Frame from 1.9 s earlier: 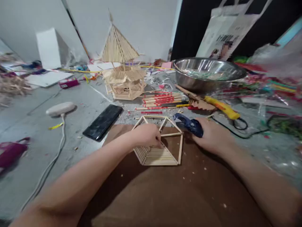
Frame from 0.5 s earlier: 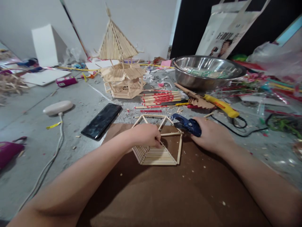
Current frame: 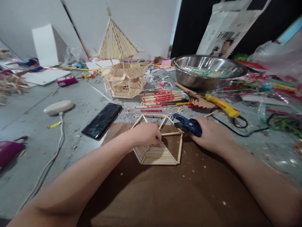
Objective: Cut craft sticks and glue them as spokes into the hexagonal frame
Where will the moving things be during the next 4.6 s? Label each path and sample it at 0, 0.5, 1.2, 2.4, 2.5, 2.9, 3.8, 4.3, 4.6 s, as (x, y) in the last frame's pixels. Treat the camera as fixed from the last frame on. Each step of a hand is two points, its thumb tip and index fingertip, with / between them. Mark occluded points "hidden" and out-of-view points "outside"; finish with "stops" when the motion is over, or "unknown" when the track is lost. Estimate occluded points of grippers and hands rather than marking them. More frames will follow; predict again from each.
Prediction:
blue cutting pliers: (190, 125) (190, 125) (193, 126) (190, 132) (190, 132) (191, 132) (191, 132) (190, 132) (192, 125)
left hand: (162, 146)/(159, 144) (163, 147)/(159, 145) (173, 129)/(171, 134) (172, 131)/(173, 134) (172, 131)/(173, 135) (172, 132)/(173, 135) (173, 131)/(174, 136) (172, 132)/(174, 136) (176, 130)/(172, 135)
right hand: (192, 133)/(192, 122) (191, 132)/(191, 121) (191, 134)/(190, 121) (189, 139)/(187, 127) (189, 139)/(187, 127) (189, 140)/(187, 127) (189, 139)/(188, 129) (190, 139)/(188, 131) (190, 134)/(192, 126)

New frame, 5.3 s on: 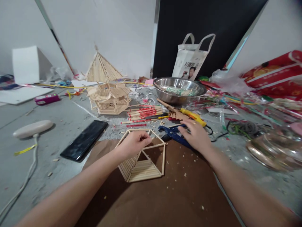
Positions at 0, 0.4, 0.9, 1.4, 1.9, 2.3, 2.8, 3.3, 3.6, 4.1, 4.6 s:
blue cutting pliers: (178, 136) (170, 130) stops
yellow hot glue gun: (194, 117) (193, 116) (200, 104) (183, 113) (176, 139) (172, 148) (169, 150) (170, 149) (170, 149) (177, 139) (178, 132)
left hand: (151, 139)/(149, 144) (152, 140)/(150, 142) (150, 136)/(150, 138) (146, 130)/(143, 133) (143, 126)/(140, 130) (142, 126)/(138, 130) (142, 126)/(139, 132) (143, 126)/(140, 131) (143, 126)/(139, 132) (145, 128)/(141, 132) (148, 135)/(147, 138)
right hand: (180, 128)/(180, 122) (200, 120)/(199, 122) (199, 120)/(200, 118) (190, 125)/(188, 128) (172, 150)/(167, 143) (169, 150)/(167, 148) (168, 152)/(166, 148) (168, 152)/(168, 149) (169, 151)/(167, 149) (170, 147)/(173, 148) (173, 140)/(175, 142)

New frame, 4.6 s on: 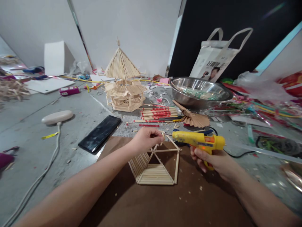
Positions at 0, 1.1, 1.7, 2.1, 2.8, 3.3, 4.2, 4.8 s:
yellow hot glue gun: (201, 141) (200, 141) (203, 138) (219, 123) (216, 126) (210, 127) (209, 129) (209, 129)
short wooden stick piece: (163, 134) (163, 134) (162, 134) (160, 145) (157, 160) (156, 161) stops
left hand: (163, 139)/(162, 142) (164, 139)/(162, 142) (162, 137)/(160, 140) (161, 146)/(158, 148) (159, 157)/(158, 159) (158, 158)/(157, 158) (157, 160)/(157, 161) (158, 158)/(157, 160)
right hand: (193, 149)/(193, 151) (193, 150)/(192, 152) (195, 146)/(196, 148) (212, 129)/(212, 134) (214, 127)/(216, 129) (215, 129)/(220, 130) (173, 185)/(172, 169) (173, 176)/(170, 171)

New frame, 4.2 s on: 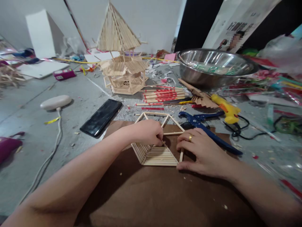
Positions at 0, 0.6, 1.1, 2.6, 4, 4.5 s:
right hand: (179, 167)/(178, 152) (179, 159)/(176, 154) (179, 159)/(175, 153) (179, 159)/(176, 153) (179, 159)/(174, 152) (178, 159)/(167, 145)

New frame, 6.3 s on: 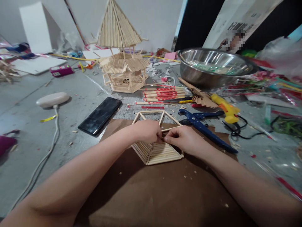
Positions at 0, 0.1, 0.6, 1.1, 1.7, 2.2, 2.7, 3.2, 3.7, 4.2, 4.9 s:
left hand: (162, 142)/(160, 142) (162, 142)/(159, 142) (161, 142)/(159, 143) (160, 141)/(160, 143) (160, 141)/(161, 143) (159, 141)/(160, 143) (161, 142)/(159, 142) (160, 142)/(160, 144) (161, 129)/(160, 131) (162, 114)/(158, 117) (162, 122)/(161, 119)
right hand: (166, 138)/(168, 143) (165, 136)/(169, 143) (166, 139)/(167, 143) (166, 141)/(166, 142) (166, 141)/(167, 142) (167, 141)/(168, 143) (167, 137)/(169, 143) (172, 140)/(168, 141) (166, 147)/(161, 145) (180, 126)/(181, 134) (175, 128)/(173, 128)

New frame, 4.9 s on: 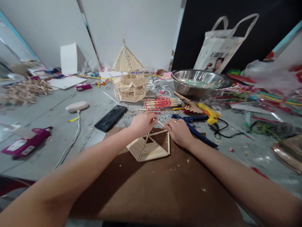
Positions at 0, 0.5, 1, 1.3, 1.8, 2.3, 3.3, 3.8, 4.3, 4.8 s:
left hand: (156, 120)/(156, 119) (139, 112)/(138, 112) (171, 185)/(163, 150) (174, 191)/(165, 153) (174, 177)/(165, 146) (173, 176)/(165, 146) (157, 143)/(156, 121) (155, 138)/(155, 123) (145, 125)/(145, 122) (141, 122)/(140, 119)
right hand: (167, 126)/(166, 127) (162, 139)/(165, 141) (164, 136)/(164, 138) (164, 137)/(164, 139) (166, 134)/(167, 136) (166, 135)/(166, 136) (167, 133)/(167, 137) (168, 134)/(173, 140) (174, 123)/(174, 126) (177, 112)/(174, 113)

